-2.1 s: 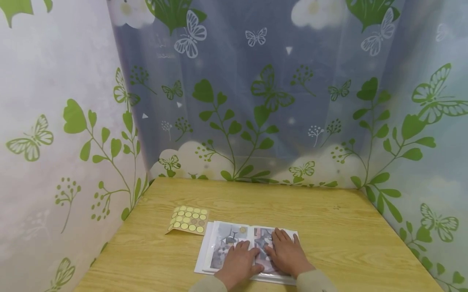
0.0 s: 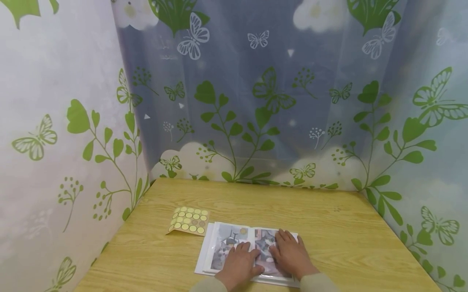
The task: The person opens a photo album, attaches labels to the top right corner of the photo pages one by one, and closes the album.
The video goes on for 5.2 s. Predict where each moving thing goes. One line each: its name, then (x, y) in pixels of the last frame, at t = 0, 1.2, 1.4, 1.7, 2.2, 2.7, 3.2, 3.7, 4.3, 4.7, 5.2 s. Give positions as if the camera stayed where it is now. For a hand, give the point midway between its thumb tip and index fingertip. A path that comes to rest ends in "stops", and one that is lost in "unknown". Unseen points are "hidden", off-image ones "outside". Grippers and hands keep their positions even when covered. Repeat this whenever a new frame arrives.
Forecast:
left hand: (260, 254) (260, 254) (260, 254) (260, 253) (268, 256) (271, 262) (269, 260) (268, 261) (268, 261) (267, 257) (266, 255)
right hand: (272, 235) (278, 238) (279, 238) (284, 239) (287, 240) stops

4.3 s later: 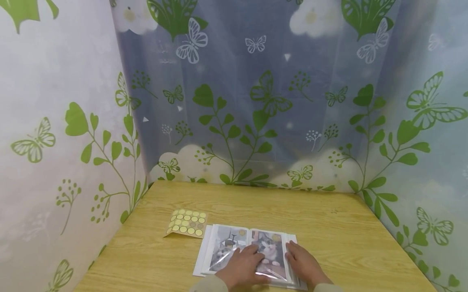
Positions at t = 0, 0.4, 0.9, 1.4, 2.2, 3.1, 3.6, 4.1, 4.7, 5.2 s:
left hand: (266, 262) (265, 259) (264, 257) (260, 253) (257, 251) (243, 250) (231, 244) (218, 248) (211, 254) (205, 252)

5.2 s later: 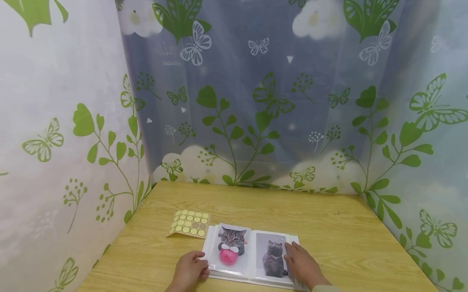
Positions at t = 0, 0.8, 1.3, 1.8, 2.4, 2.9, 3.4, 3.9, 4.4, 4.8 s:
sheet of round gold stickers: (189, 224) (189, 224) (191, 223) (191, 223) (192, 222) (194, 213) (210, 205) (233, 210) (250, 226) (255, 232)
left hand: (207, 252) (196, 231) (191, 220) (190, 223) (187, 223) (189, 214) (204, 209) (224, 213) (240, 225) (250, 231)
right hand: (283, 245) (283, 245) (284, 245) (287, 243) (286, 241) (283, 241) (279, 240) (272, 232) (265, 224) (259, 225)

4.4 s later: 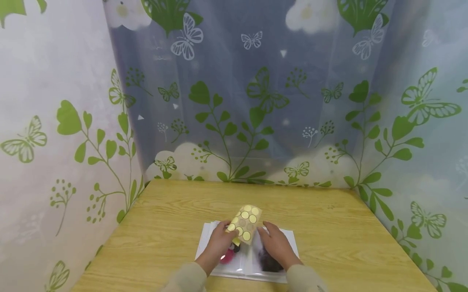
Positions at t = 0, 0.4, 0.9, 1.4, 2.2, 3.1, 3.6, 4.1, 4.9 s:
left hand: (236, 222) (245, 228) (244, 228) (243, 230) stops
right hand: (260, 220) (254, 221) (258, 218) (249, 228) stops

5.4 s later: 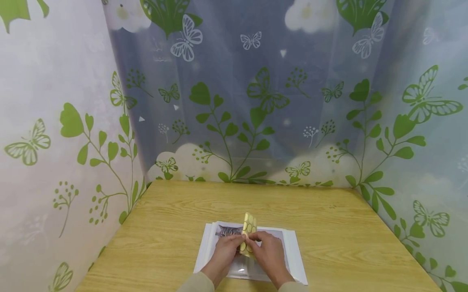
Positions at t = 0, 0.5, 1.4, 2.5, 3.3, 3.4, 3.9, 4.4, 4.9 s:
sheet of round gold stickers: (249, 232) (248, 232) (247, 232) (190, 218) (178, 227) stops
round gold sticker: hidden hidden (253, 233) (260, 237) (260, 238) (260, 238) (262, 238) (261, 237) (259, 235)
left hand: (247, 231) (247, 231) (242, 229) (187, 219) (201, 218) (206, 219) (225, 231) (230, 241) (233, 246)
right hand: (247, 234) (249, 232) (255, 227) (260, 232) (261, 233) (261, 233) (262, 233) (261, 232) (259, 230)

